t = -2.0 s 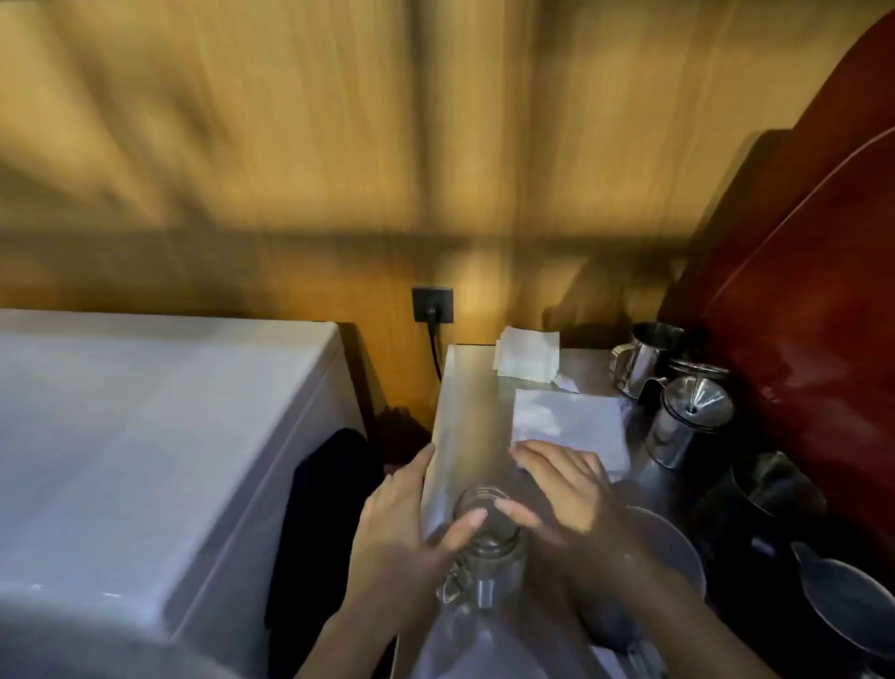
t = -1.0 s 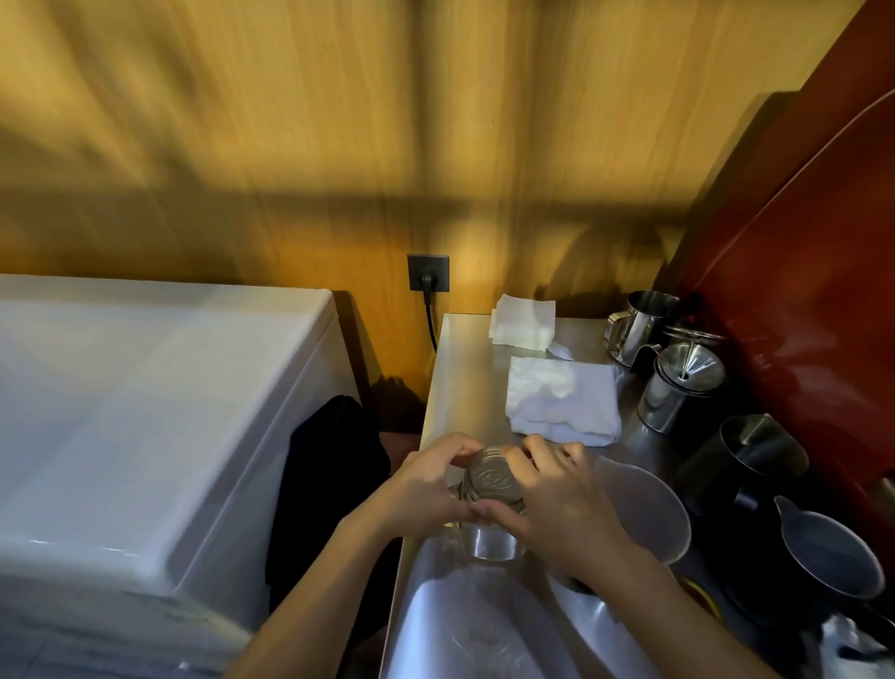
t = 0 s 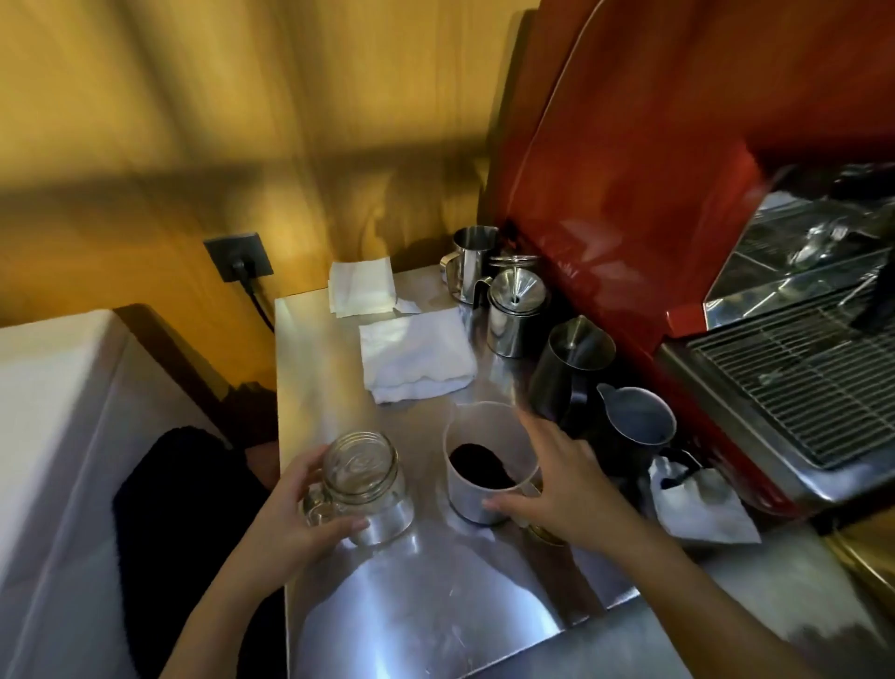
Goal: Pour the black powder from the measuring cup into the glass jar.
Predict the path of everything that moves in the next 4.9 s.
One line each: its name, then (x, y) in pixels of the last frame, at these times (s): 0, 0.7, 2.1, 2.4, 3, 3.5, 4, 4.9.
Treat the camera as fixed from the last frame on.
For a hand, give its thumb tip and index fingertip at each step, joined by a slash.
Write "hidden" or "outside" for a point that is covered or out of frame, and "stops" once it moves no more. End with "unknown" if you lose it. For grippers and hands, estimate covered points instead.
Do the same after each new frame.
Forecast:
clear plastic measuring cup: (488, 462) (466, 443) (410, 402) (376, 396) (335, 410) (296, 429) (290, 436) (264, 444)
left hand: (381, 532)/(349, 451) (362, 538)/(344, 458) (352, 519)/(337, 480) (325, 502)/(338, 499) stops
right hand: (482, 497)/(511, 397) (484, 489)/(499, 393) (459, 355)/(464, 353) (422, 340)/(416, 330) (357, 359)/(372, 352) (337, 382)/(351, 373) (326, 397)/(339, 384) (300, 424)/(325, 410)

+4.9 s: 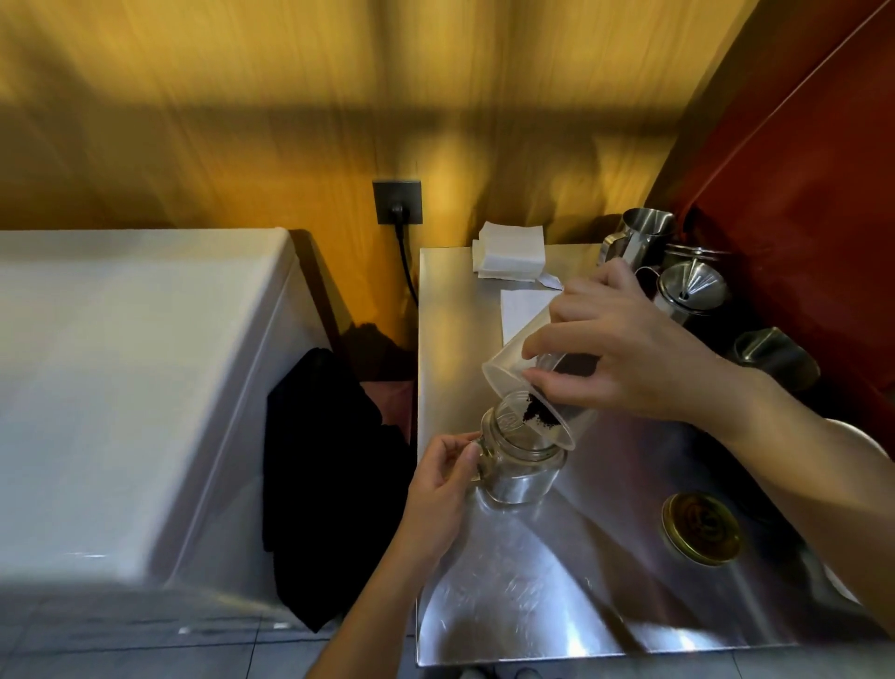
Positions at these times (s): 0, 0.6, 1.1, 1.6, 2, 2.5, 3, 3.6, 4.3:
clear plastic measuring cup: (551, 371) (542, 366) (543, 360) (546, 354) (548, 352) (549, 351) (552, 349) stops
right hand: (521, 365)/(528, 358) (517, 361)/(533, 356) (517, 356)/(537, 355) (524, 351)/(544, 349) (530, 347)/(548, 346) (529, 348)/(553, 351) (535, 349)/(558, 355) (531, 347)/(554, 355) (539, 345)/(561, 352)

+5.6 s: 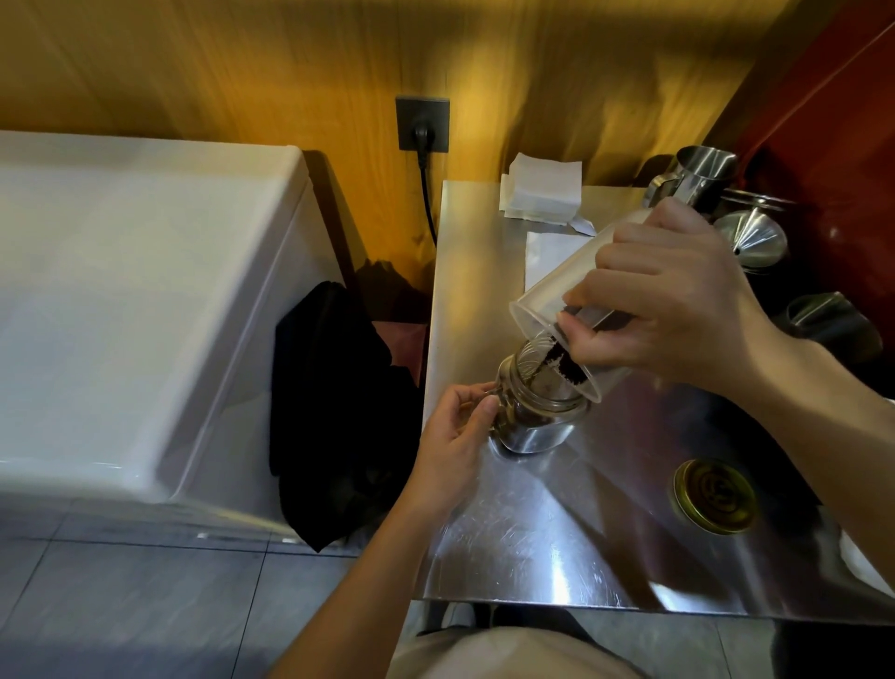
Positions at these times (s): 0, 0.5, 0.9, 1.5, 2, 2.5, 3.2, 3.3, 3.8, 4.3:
right hand: (558, 291)/(585, 295) (552, 290)/(582, 297) (553, 292)/(582, 300) (558, 297)/(589, 306) (557, 293)/(588, 304) (560, 296)/(591, 305) (558, 309)/(593, 319) stops

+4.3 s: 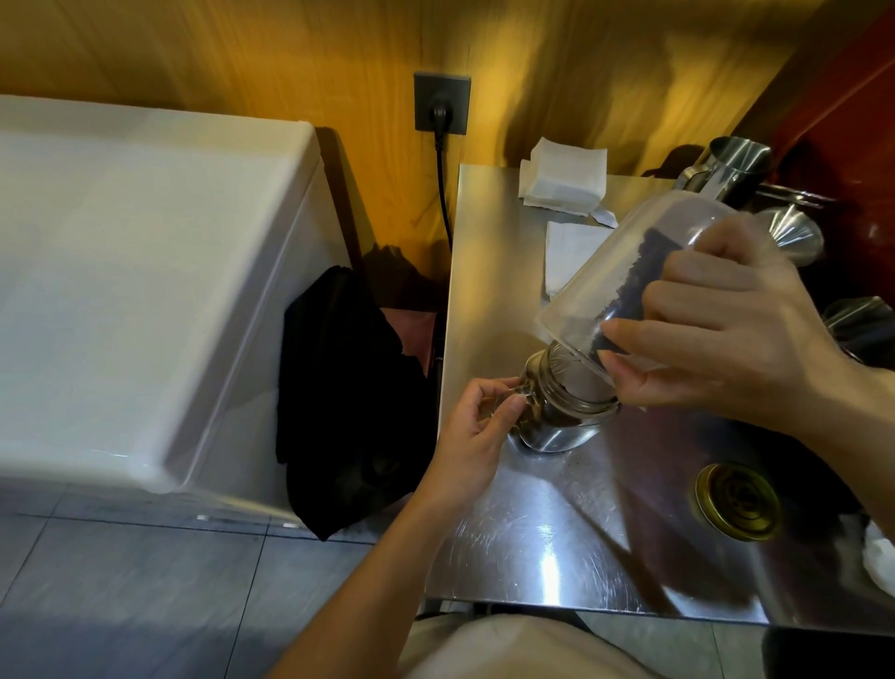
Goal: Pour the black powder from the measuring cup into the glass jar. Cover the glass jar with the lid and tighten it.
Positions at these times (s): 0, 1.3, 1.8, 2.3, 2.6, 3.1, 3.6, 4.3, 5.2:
clear plastic measuring cup: (635, 287) (629, 297) (647, 295) (664, 294) (697, 305) (688, 365) (695, 371) (672, 413) (672, 413)
gold metal jar lid: (737, 501) (737, 501) (737, 501) (737, 501) (737, 501) (737, 501) (737, 501) (737, 494) (669, 379)
left hand: (519, 393)/(520, 395) (515, 397)/(517, 398) (516, 395)/(519, 394) (520, 394)/(525, 393) (523, 395)/(525, 391) (531, 396)/(526, 392) (520, 392)/(520, 391) (512, 387)/(510, 390) (521, 388)/(520, 373)
right hand: (604, 310)/(636, 321) (600, 342)/(628, 348) unknown

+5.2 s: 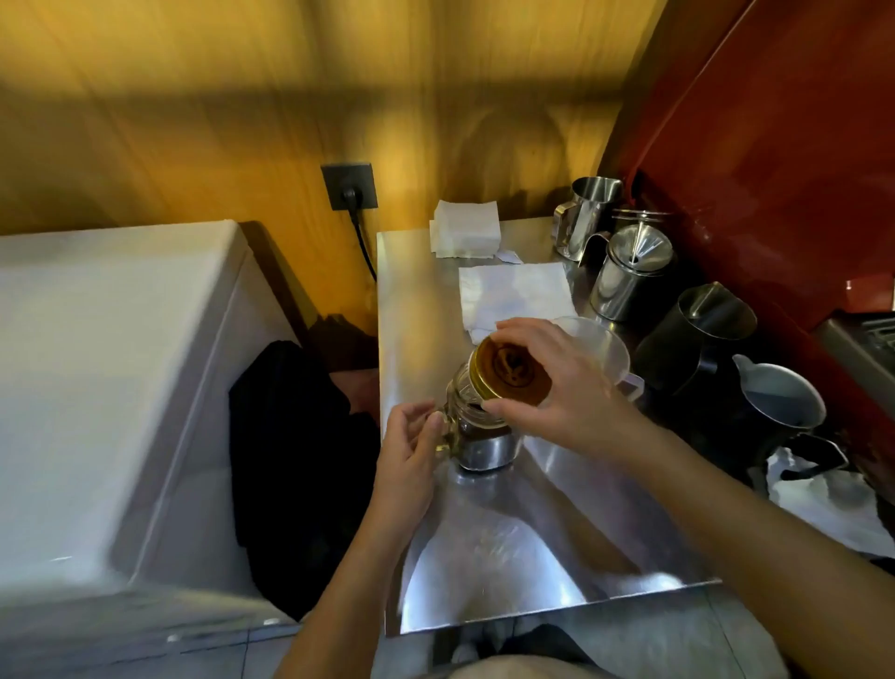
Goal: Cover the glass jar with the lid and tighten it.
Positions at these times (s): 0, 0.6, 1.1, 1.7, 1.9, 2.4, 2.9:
gold metal jar lid: (510, 372) (481, 384) (478, 386) (472, 382) (474, 386) (471, 383) (478, 392)
left hand: (443, 414)/(438, 401) (515, 439)/(470, 374) (509, 442)/(467, 373) (511, 444)/(470, 374) (511, 444)/(470, 373) (505, 446)/(470, 375) (502, 451)/(470, 375)
right hand: (482, 406)/(488, 334) (473, 416)/(453, 334) (497, 416)/(444, 376) (466, 421)/(460, 355) (477, 423)/(445, 356) (450, 417)/(457, 344) (477, 427)/(435, 376)

